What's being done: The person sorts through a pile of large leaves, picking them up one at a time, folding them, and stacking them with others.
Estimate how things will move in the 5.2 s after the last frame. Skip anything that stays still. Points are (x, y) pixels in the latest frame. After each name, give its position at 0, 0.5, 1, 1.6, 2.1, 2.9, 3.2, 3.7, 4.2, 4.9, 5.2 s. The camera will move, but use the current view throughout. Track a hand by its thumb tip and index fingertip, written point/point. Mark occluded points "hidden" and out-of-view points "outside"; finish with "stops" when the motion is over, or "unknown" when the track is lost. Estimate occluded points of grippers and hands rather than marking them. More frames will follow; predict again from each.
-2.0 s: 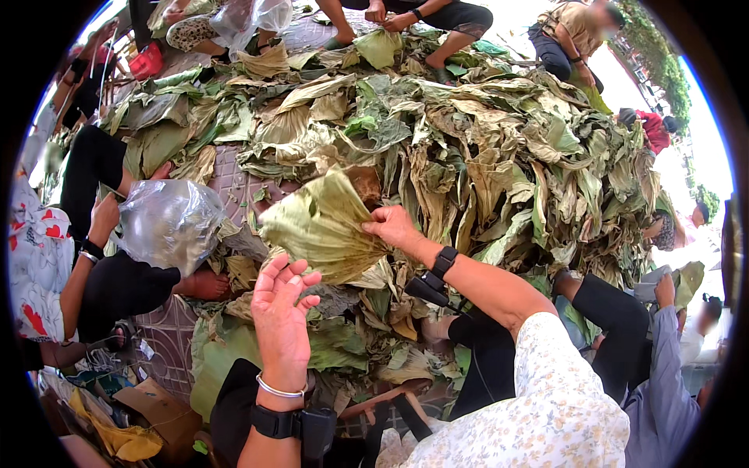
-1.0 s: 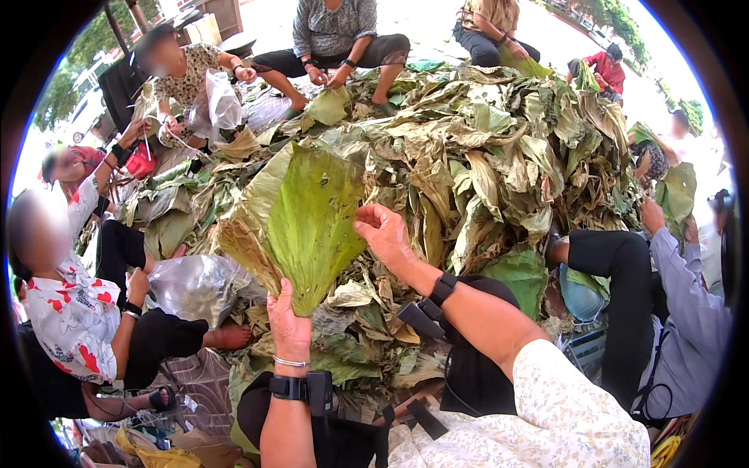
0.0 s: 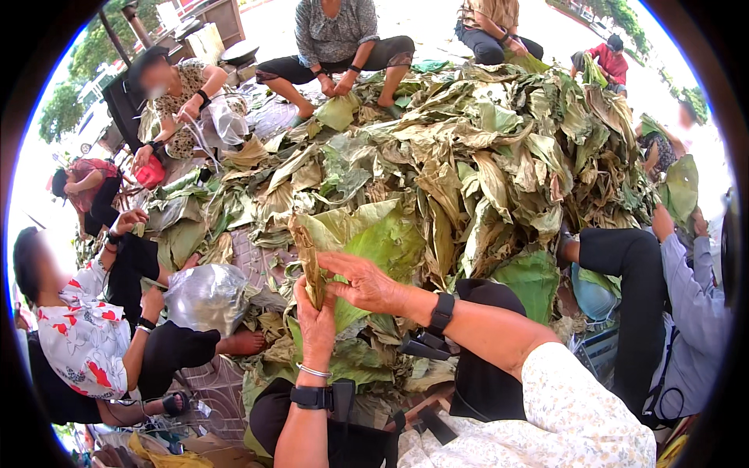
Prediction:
large green lotus leaf: (365, 243) (336, 274) (354, 287) (351, 294) (353, 309) (362, 331) (365, 334) (364, 322) (366, 328) stops
left hand: (331, 287)/(315, 275) (308, 290)/(317, 297) (301, 298)/(294, 292) (279, 291)/(285, 296) (301, 291)/(302, 312) (340, 304)/(336, 304) (344, 306)/(341, 305) (339, 304)/(339, 307) (358, 305)/(354, 312) (358, 299)/(361, 304) (354, 298)/(355, 302)
right hand: (331, 288)/(316, 259) (352, 250)/(352, 213) (362, 222)/(364, 211) (369, 242)/(370, 220) (346, 268)/(339, 229) (344, 299)/(342, 296) (342, 292)/(344, 289) (345, 258)/(361, 273) (342, 297)/(348, 295) (347, 293)/(347, 290) (343, 279)/(346, 284)

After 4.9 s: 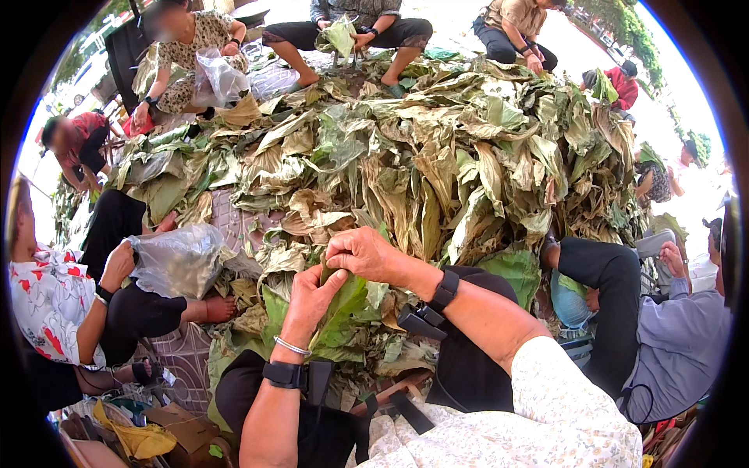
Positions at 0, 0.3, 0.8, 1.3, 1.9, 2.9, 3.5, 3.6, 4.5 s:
large green lotus leaf: (344, 307) (341, 304) (346, 309) (342, 303) (343, 285) (342, 298) (355, 299) (355, 299) (329, 296)
left hand: (342, 271)/(344, 277) (338, 270)/(338, 274) (347, 276)/(347, 273) (324, 261)/(332, 266) (309, 257)/(302, 246) (338, 268)/(337, 266) (341, 271)/(341, 271) (341, 271)/(341, 270) (314, 258)/(316, 258)
right hand: (332, 263)/(331, 259) (328, 248)/(331, 253) (325, 265)/(329, 263) (334, 230)/(339, 236) (332, 249)/(334, 243) (325, 260)/(328, 261) (325, 260)/(332, 261) (325, 259)/(331, 261) (332, 284)/(316, 235)

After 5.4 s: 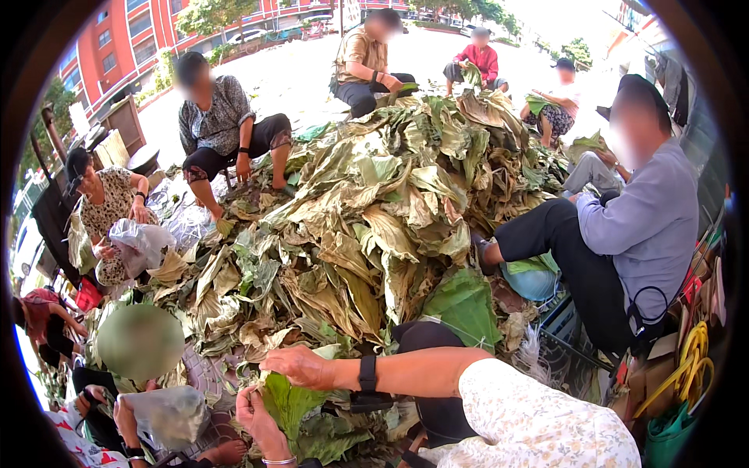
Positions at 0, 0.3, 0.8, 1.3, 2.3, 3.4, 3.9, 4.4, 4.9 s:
large green lotus leaf: (291, 404) (298, 402) (315, 397) (316, 402) (324, 404) (316, 397) (306, 394) (327, 395) (317, 382)
left hand: (254, 392)/(257, 389) (263, 387)/(264, 384) (292, 384)/(286, 379) (290, 381)/(296, 384) (291, 382)/(292, 383) (303, 380)/(304, 380) (285, 377)/(288, 377) (301, 377)/(301, 376) (295, 376)/(297, 378)
right hand: (279, 372)/(262, 366) (280, 387)/(271, 373) (283, 376)/(285, 371) (279, 383)/(288, 380) (274, 363)/(288, 368) (286, 378)/(290, 377) (281, 375)/(286, 370) (286, 377)/(290, 373) (273, 344)/(282, 349)

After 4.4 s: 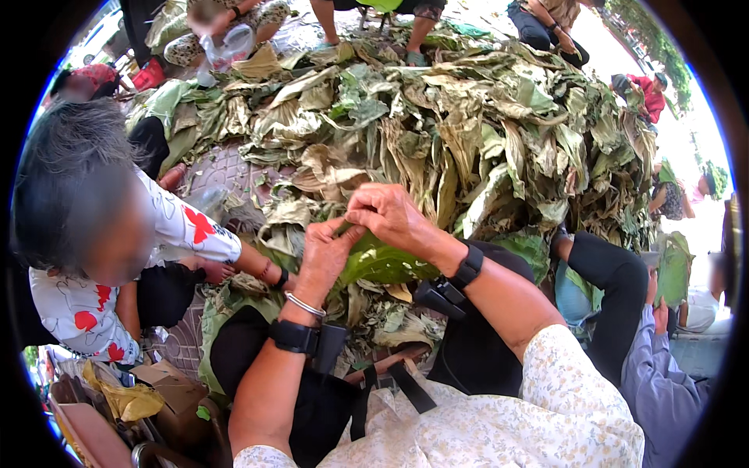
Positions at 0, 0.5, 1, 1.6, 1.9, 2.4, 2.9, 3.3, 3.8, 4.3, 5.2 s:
large green lotus leaf: (380, 262) (377, 241) (348, 241) (361, 255) (368, 244) (364, 237) (368, 239) (368, 236) (372, 238) (357, 250) (361, 252)
left hand: (364, 226)/(363, 225) (359, 222)/(357, 226) (341, 214)/(341, 213) (357, 231)/(354, 231) (359, 224)/(358, 218) (363, 225)/(359, 225) (357, 217)/(352, 217) (363, 217)/(361, 218) (366, 223)/(361, 228) (351, 216)/(354, 219) (352, 220)/(356, 221)
right hand: (352, 217)/(357, 215) (363, 172)/(366, 184) (347, 211)/(351, 206) (349, 217)/(354, 215) (346, 205)/(352, 211) (355, 212)/(359, 208) (349, 197)/(352, 202) (357, 206)/(361, 206) (355, 204)/(360, 212) (351, 208)/(358, 208) (346, 209)/(354, 212)

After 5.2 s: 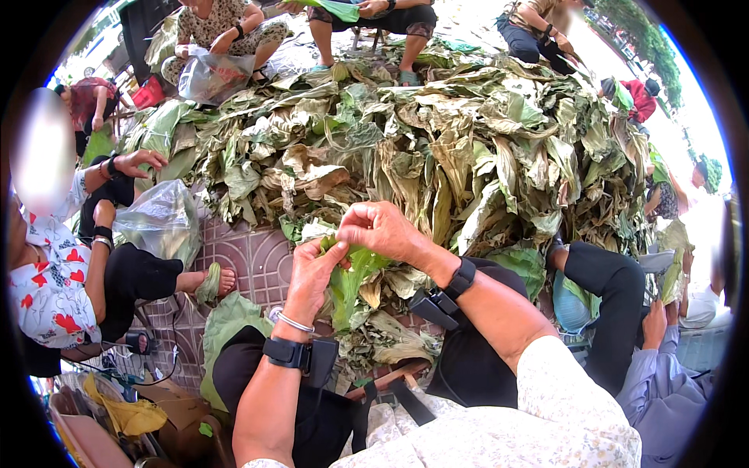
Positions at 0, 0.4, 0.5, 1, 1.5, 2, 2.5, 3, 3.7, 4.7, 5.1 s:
large green lotus leaf: (355, 274) (355, 274) (353, 272) (363, 253) (366, 258) (364, 257) (366, 258) (371, 256) (354, 251) (347, 262) (353, 254)
left hand: (346, 243)/(349, 244) (347, 242)/(352, 249) (347, 244)/(352, 253) (355, 244)/(356, 253) (362, 248)/(361, 255) (361, 246)/(359, 251) (361, 247)/(355, 247) (359, 243)/(354, 247) (347, 237)/(348, 243) (345, 240)/(351, 247) (355, 246)/(354, 247)
right hand: (339, 233)/(347, 235) (353, 238)/(350, 229) (351, 238)/(348, 231) (349, 237)/(349, 234) (351, 244)/(353, 243) (352, 237)/(357, 239) (353, 237)/(358, 240) (355, 212)/(360, 222) (354, 246)/(359, 236) (352, 247)/(350, 232) (353, 237)/(354, 233)

